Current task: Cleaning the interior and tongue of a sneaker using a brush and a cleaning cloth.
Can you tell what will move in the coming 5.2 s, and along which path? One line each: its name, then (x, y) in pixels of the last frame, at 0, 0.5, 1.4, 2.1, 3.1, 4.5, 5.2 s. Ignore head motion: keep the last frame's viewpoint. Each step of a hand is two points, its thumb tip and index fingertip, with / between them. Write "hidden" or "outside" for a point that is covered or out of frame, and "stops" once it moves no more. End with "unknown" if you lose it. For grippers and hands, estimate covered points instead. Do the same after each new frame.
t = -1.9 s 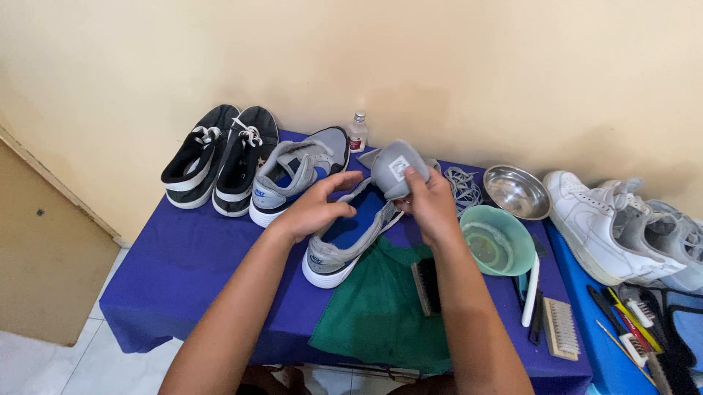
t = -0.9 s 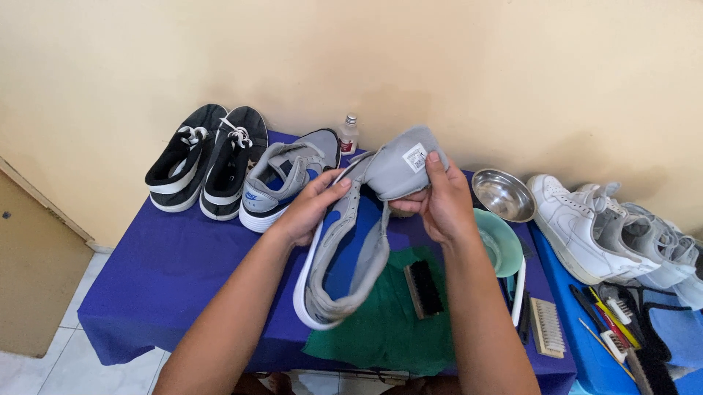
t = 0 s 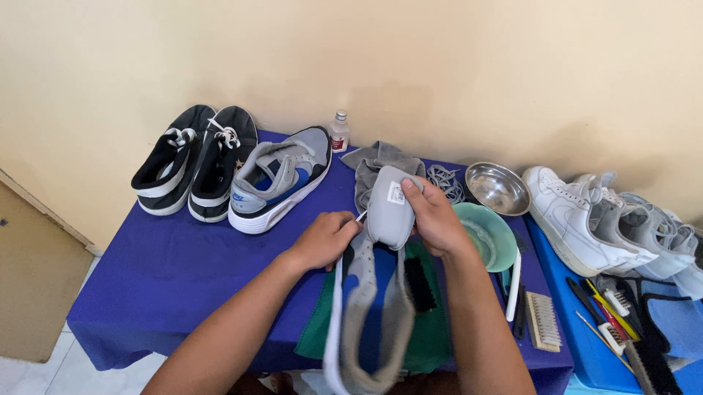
wooden brush with black bristles: (418, 285) (418, 285) (418, 286) (501, 222) (483, 216) (493, 220) (501, 216)
left hand: (359, 226)/(355, 241) (337, 186)/(355, 186) (369, 200)/(390, 190) (374, 207)/(393, 197) (375, 195)/(394, 194) (367, 193)/(386, 195) (367, 194)/(386, 195)
right hand: (407, 182)/(395, 183) (398, 185)/(387, 187) (408, 317)/(421, 263) (507, 224)/(524, 204) (482, 226)/(488, 205) (501, 228)/(524, 220) (513, 223)/(550, 220)

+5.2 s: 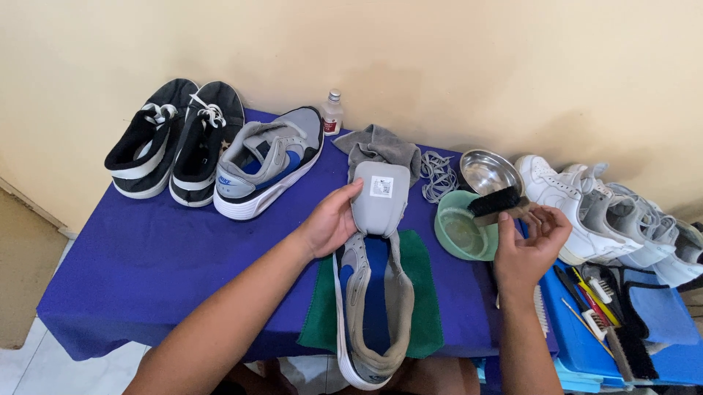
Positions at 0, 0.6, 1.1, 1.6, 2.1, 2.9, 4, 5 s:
wooden brush with black bristles: (499, 205) (468, 221) (463, 223) (428, 247) (432, 226) (375, 217) (400, 181) (406, 177)
left hand: (362, 180)/(381, 182) (362, 182)/(381, 183) (363, 181)/(383, 182) (362, 180)/(383, 181) (363, 176)/(389, 177) (326, 163)/(381, 169) (340, 167)/(398, 183) (353, 177)/(399, 186)
right hand: (508, 213)/(545, 211) (470, 227)/(474, 208) (469, 229)/(455, 213) (419, 248)/(425, 226) (432, 231)/(435, 200) (350, 231)/(345, 216) (384, 181)/(390, 168) (397, 169)/(398, 163)

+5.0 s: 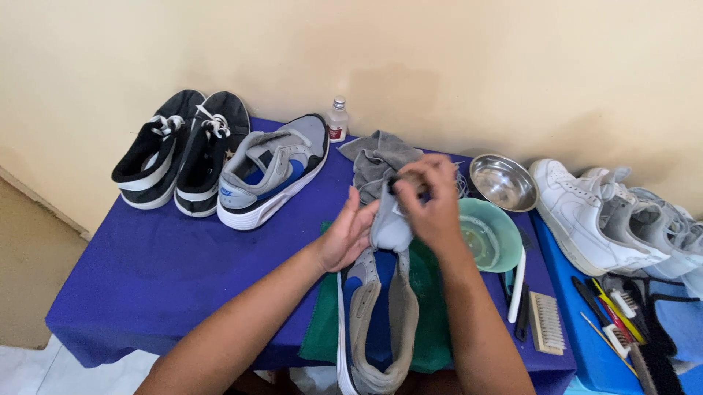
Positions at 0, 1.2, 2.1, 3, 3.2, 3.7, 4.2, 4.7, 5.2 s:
wooden brush with black bristles: (409, 188) (403, 192) (390, 236) (401, 218) (399, 218) (394, 251) (403, 238) (400, 216) (391, 237)
left hand: (354, 188)/(404, 195) (352, 187)/(399, 193) (339, 185)/(392, 191) (369, 198)/(384, 191) (365, 198)/(379, 192) (360, 198)/(374, 196) (359, 197)/(373, 192) (362, 194)/(375, 185) (363, 196)/(379, 199)
right hand: (399, 180)/(401, 173) (387, 192)/(393, 180) (369, 248)/(372, 236) (377, 225)/(382, 215) (378, 224)/(384, 214) (375, 267)/(376, 260) (383, 249)/(383, 246) (382, 223)/(384, 217) (369, 247)/(372, 244)

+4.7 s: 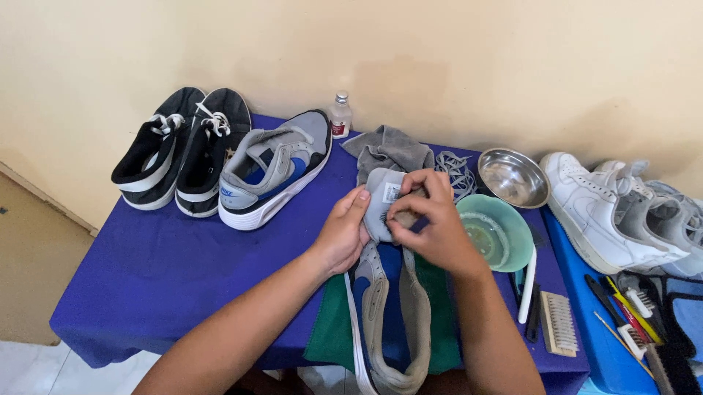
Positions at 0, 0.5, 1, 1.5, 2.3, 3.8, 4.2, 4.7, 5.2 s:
wooden brush with black bristles: (406, 215) (397, 237) (410, 214) (414, 218) (402, 230) (425, 185) (418, 196) (425, 191) (423, 193)
left hand: (367, 192)/(381, 182) (368, 194)/(385, 197) (367, 193)/(384, 193) (365, 189)/(381, 187) (366, 192)/(381, 190) (398, 226)/(416, 203) (392, 223)/(415, 205) (395, 219)/(414, 198) (389, 219)/(403, 189)
right hand: (387, 223)/(390, 217) (375, 248)/(377, 245) (387, 221)/(391, 216) (393, 230)/(396, 224) (375, 239)/(378, 235) (417, 174)/(420, 170) (410, 191)/(414, 188) (415, 181)/(418, 178) (414, 179)/(416, 176)

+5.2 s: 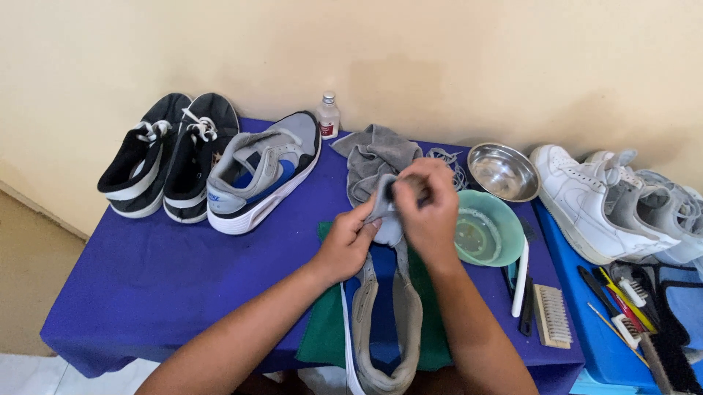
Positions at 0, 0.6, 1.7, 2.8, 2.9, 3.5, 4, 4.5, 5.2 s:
wooden brush with black bristles: (409, 191) (397, 202) (403, 195) (403, 231) (408, 211) (422, 221) (453, 193) (379, 212) (384, 203)
left hand: (377, 218)/(389, 188) (379, 219)/(399, 215) (381, 224)/(392, 190) (372, 228)/(381, 188) (372, 228)/(381, 189) (371, 230)/(381, 195) (365, 216)/(377, 195) (353, 192)/(372, 181) (354, 192)/(376, 182)
right hand: (399, 178)/(400, 175) (383, 198)/(390, 194) (390, 190)/(398, 185) (380, 242)/(383, 230) (393, 217)/(396, 209) (400, 233)/(403, 226) (499, 167)/(450, 180) (367, 229)/(362, 194) (368, 215)/(364, 189)

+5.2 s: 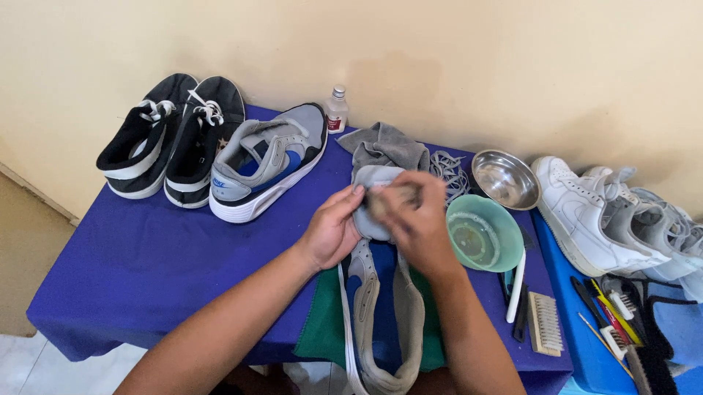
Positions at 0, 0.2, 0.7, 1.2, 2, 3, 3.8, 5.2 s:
grey and blue sneaker: (379, 283) (380, 284) (382, 288) (380, 286) (381, 289) (380, 287) (378, 285) (358, 260)
wooden brush with black bristles: (393, 201) (408, 185) (398, 189) (398, 192) (397, 204) (408, 191) (389, 212) (424, 275)
left hand: (361, 188)/(383, 179) (373, 202)/(389, 191) (369, 210)/(386, 204) (370, 203)/(393, 199) (369, 217)/(389, 208) (377, 201)/(402, 190) (370, 189)/(383, 162) (328, 155)/(330, 148)
right hand: (376, 212)/(374, 185) (392, 191)/(398, 160) (396, 197)/(398, 165) (383, 209)/(388, 176) (377, 227)/(381, 191) (390, 206)/(399, 173) (367, 237)/(362, 208) (396, 260)/(405, 259)

